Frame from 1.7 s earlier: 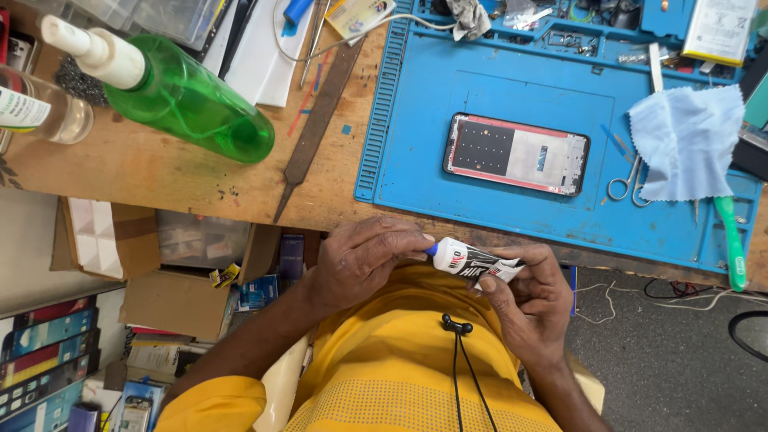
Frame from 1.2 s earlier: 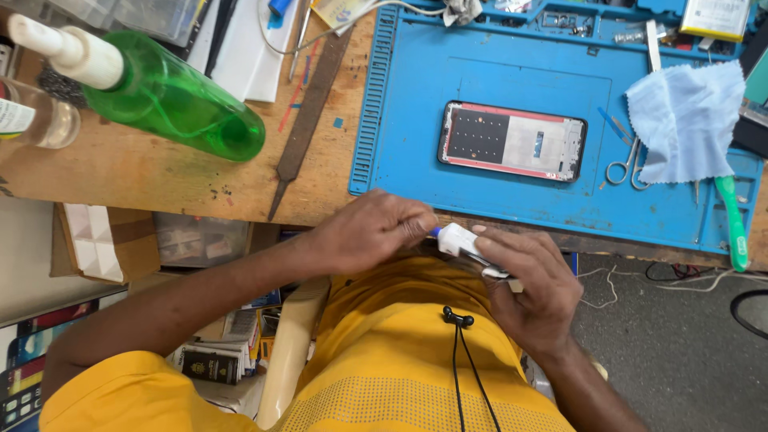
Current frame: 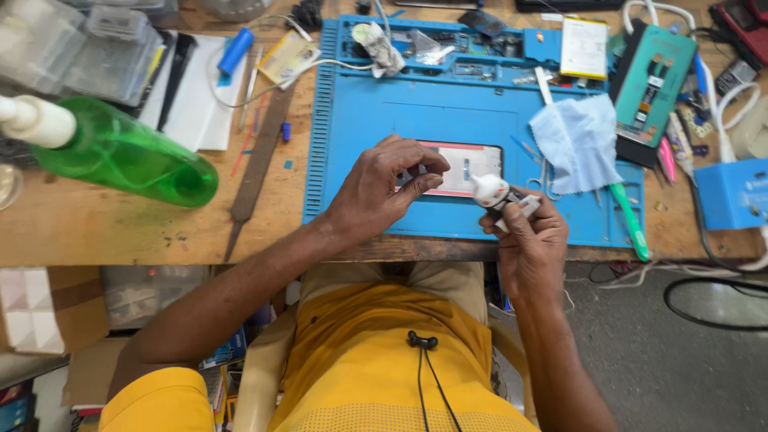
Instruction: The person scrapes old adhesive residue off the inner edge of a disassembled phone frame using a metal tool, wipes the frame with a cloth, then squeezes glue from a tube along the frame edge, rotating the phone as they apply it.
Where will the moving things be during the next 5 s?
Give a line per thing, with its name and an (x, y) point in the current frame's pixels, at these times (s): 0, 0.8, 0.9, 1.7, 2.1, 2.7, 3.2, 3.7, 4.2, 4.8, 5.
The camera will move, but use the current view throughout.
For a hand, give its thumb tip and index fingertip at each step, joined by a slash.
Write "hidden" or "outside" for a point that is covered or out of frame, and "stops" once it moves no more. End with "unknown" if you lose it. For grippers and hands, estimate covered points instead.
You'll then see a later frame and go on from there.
white and black glue tube: (503, 198) (537, 208) (525, 195) (468, 207) (431, 230) (443, 207) (411, 259) (455, 228) (434, 231) (420, 299) (484, 273)
crumpled grey-white rag: (379, 50) (382, 54) (388, 39) (427, 184) (401, 203) (395, 190) (374, 245) (358, 202) (379, 231) (373, 300) (340, 240)
left hand: (439, 185)/(442, 171) (369, 47)/(378, 46) (370, 27)/(370, 24) (412, 189)/(405, 184) (389, 197)/(390, 204) (387, 193)/(393, 178) (374, 232)/(373, 237) (352, 196)/(355, 189) (386, 221)/(380, 211) (373, 275)/(362, 275) (341, 224)/(339, 221)
right hand: (509, 205)/(507, 193) (541, 218)/(544, 206) (532, 207)/(534, 192) (471, 213)/(484, 193) (452, 237)/(446, 229) (444, 217)/(449, 199) (423, 273)/(413, 265) (457, 235)/(470, 228) (443, 240)/(451, 227) (450, 325)/(437, 309) (489, 288)/(494, 270)

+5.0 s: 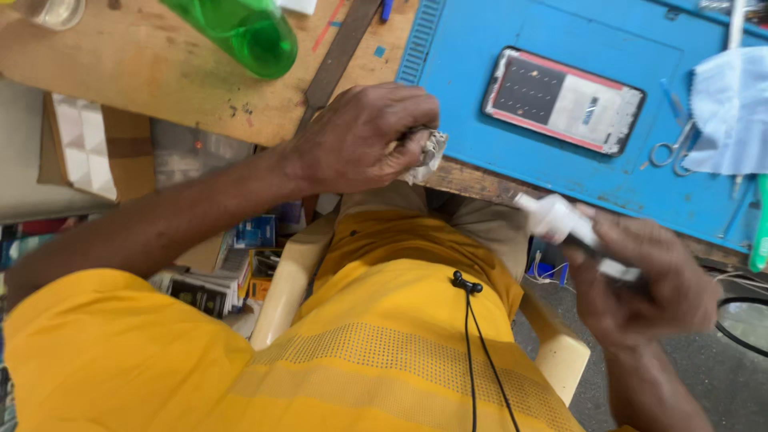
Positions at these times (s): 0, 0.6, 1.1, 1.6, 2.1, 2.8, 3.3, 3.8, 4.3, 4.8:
white and black glue tube: (576, 234) (557, 186) (534, 198) (531, 191) (506, 205) (514, 193) (596, 182) (666, 131) (622, 132) outside
crumpled grey-white rag: (427, 154) (514, 169) (468, 101) (505, 157) (481, 170) (483, 151) (408, 6) outside stops
red-edged phone frame: (563, 102) (563, 102) (563, 102) (563, 102) (563, 102) (563, 102) (563, 102) (559, 103) (544, 49) (545, 67)
left hand: (427, 137)/(425, 133) (496, 159)/(504, 142) (453, 96)/(452, 97) (483, 156)/(488, 144) (464, 157)/(473, 152) (468, 153)/(476, 137) (388, 53)/outside (487, 127)/outside outside outside
right hand: (573, 251)/(592, 234) (558, 194)/(577, 180) (542, 202)/(547, 197) (541, 196)/(545, 193) (522, 208)/(503, 192) (525, 198)/(524, 190) (589, 188)/(621, 185) (667, 141)/(672, 139) (626, 142)/(641, 127) outside

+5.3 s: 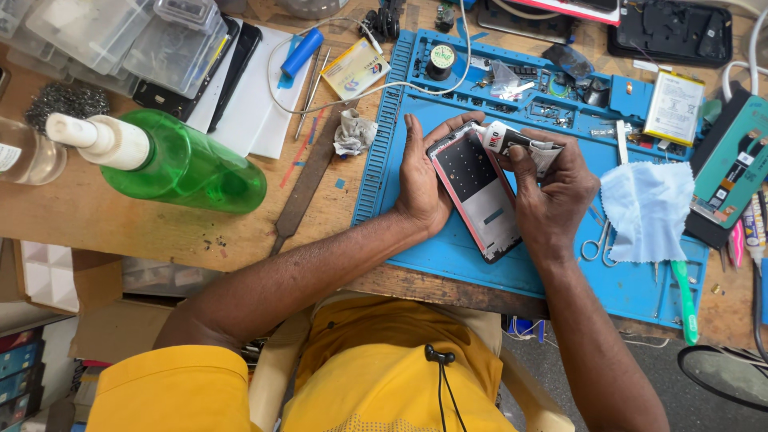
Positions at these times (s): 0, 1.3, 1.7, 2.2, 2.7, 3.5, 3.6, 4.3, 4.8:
left hand: (404, 113)/(479, 116) (410, 116)/(483, 119) (413, 116)/(483, 119) (415, 116)/(484, 121) (417, 119)/(485, 124) stops

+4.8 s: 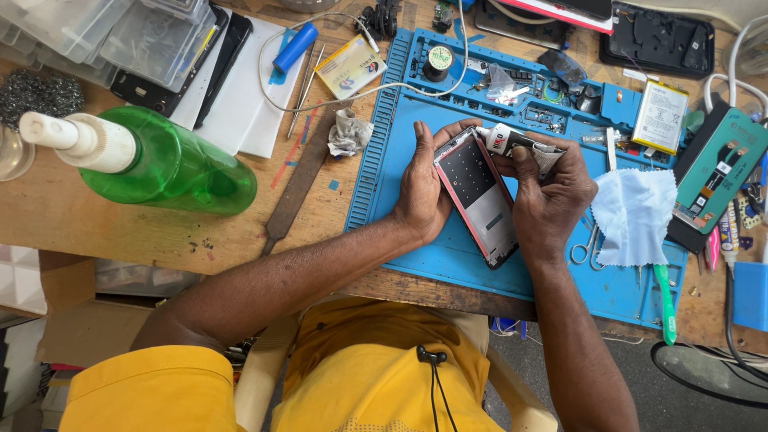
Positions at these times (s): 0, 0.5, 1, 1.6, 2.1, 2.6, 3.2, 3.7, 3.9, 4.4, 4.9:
white and black glue tube: (522, 146) (523, 145) (524, 145) (523, 146) (523, 147) (523, 148) (525, 148) (526, 151) (527, 152) (521, 160) (524, 162)
left hand: (414, 123)/(477, 126) (419, 126)/(478, 124) (426, 128)/(479, 120) (431, 128)/(479, 117) (438, 134)/(478, 117) (441, 137)/(476, 117) (439, 135)/(477, 116) (442, 137)/(477, 117) (443, 139)/(479, 117) (442, 148)/(484, 112) (441, 145)/(482, 111)
right hand: (515, 147)/(522, 142) (517, 147)/(524, 141) (518, 148)/(528, 142) (519, 148)/(528, 146) (519, 147)/(530, 147) (520, 148)/(529, 150) (522, 148)/(530, 152) (522, 150)/(528, 155) (523, 153)/(531, 156) (514, 164)/(530, 159) (519, 163)/(527, 165)

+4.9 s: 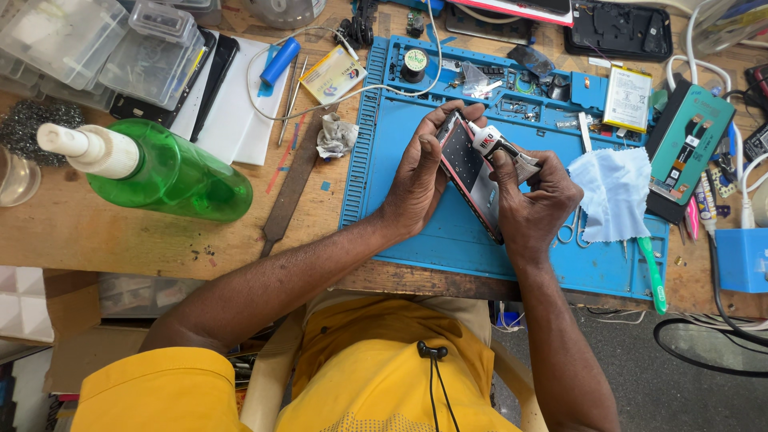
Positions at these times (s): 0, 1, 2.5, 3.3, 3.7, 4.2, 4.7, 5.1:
white and black glue tube: (503, 151) (504, 156) (508, 165) (511, 171) (513, 174) (514, 181) stops
left hand: (424, 139)/(461, 107) (421, 135)/(454, 105) (414, 132)/(450, 105) (410, 130)/(449, 105) (408, 130)/(446, 103) stops
right hand: (499, 152)/(506, 153) (502, 157)/(508, 161) (505, 165)/(512, 173) (508, 171)/(514, 181) (509, 174)/(516, 185) (511, 180)/(518, 189) stops

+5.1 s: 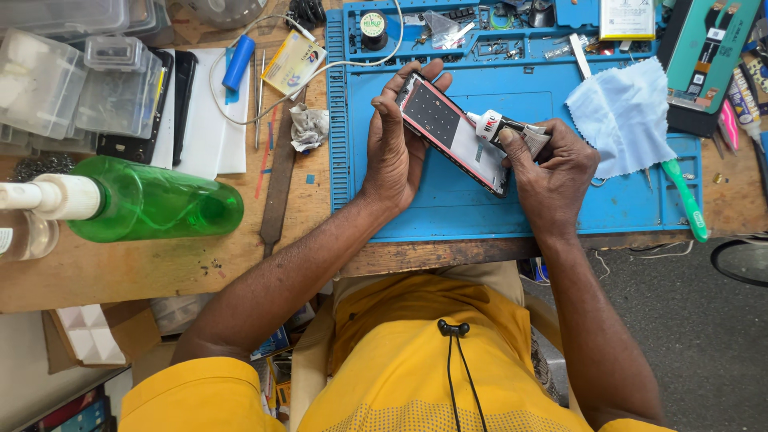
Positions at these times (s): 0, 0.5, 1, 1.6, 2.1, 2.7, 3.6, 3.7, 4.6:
white and black glue tube: (510, 132) (513, 134) (514, 136) (521, 143) (525, 148) (532, 153) (539, 161) (541, 162) (550, 174)
left hand: (377, 103)/(416, 66) (376, 103)/(414, 66) (375, 105)/(412, 66) (373, 106)/(411, 67) (374, 110)/(410, 67) (372, 111)/(408, 67) (371, 113)/(406, 66) (372, 114)/(406, 65) (388, 153)/(416, 75)
right hand: (504, 132)/(515, 141) (509, 134)/(517, 143) (511, 136)/(520, 146) (518, 142)/(526, 152) (521, 146)/(530, 156) (526, 151)/(536, 163) (535, 159)/(544, 168) (536, 161)/(545, 170) (542, 171)/(553, 182)

